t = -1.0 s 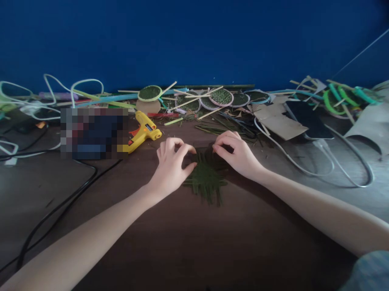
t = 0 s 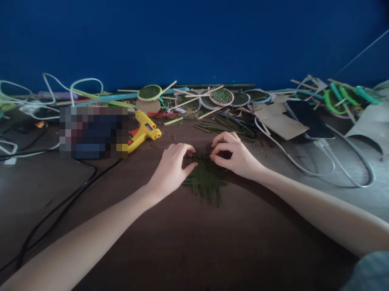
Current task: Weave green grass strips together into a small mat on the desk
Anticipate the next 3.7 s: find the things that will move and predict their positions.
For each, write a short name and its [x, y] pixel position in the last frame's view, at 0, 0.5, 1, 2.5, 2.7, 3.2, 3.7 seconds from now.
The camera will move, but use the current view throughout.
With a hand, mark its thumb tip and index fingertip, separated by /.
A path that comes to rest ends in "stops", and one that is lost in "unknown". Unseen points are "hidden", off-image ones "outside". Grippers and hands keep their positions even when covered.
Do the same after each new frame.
left hand: [193, 164]/[193, 156] [195, 166]/[195, 158] [196, 165]/[197, 161] [200, 167]/[195, 164] stops
right hand: [212, 156]/[215, 160] [211, 154]/[218, 158] [212, 159]/[219, 161] [208, 156]/[213, 161] [206, 162]/[206, 165] [205, 159]/[200, 150] [203, 161]/[196, 149]

